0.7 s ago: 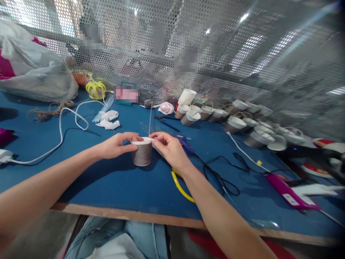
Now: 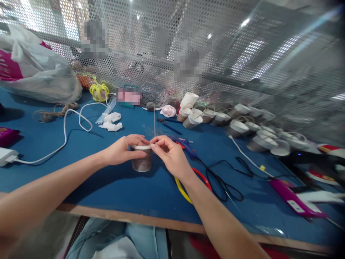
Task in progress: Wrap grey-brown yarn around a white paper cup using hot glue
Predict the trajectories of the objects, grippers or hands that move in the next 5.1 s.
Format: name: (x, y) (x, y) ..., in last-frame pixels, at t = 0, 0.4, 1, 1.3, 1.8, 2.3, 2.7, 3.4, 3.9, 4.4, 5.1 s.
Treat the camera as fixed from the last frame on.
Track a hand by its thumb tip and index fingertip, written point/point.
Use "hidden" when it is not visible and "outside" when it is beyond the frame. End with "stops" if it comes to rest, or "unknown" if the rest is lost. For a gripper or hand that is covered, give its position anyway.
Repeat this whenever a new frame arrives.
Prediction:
yarn-wrapped white paper cup: (142, 158) (144, 160) (143, 161) (142, 161) (142, 161) (142, 161) (148, 176) (145, 158) (145, 150) stops
blue hot glue gun: (184, 145) (184, 145) (184, 145) (184, 145) (184, 145) hidden hidden (180, 143) (188, 138) (172, 155) (170, 155)
grey-brown yarn strand: (155, 130) (155, 132) (152, 134) (152, 134) (152, 134) (161, 134) (150, 134) (142, 138) (140, 135) (143, 133) (144, 131)
left hand: (146, 155)/(144, 155) (145, 155)/(142, 156) (147, 154)/(146, 154) (145, 154)/(144, 155) (145, 153)/(144, 155) (144, 153)/(141, 155) (149, 165)/(145, 166) (144, 152)/(139, 153) (142, 147)/(138, 149) stops
right hand: (153, 145)/(156, 151) (154, 147)/(156, 152) (151, 149)/(154, 154) (152, 149)/(154, 153) (151, 148)/(154, 153) (170, 134)/(173, 134) (151, 112)/(147, 113) (183, 150)/(185, 149) (179, 147)/(177, 148) (165, 163)/(166, 170) (163, 163)/(164, 167)

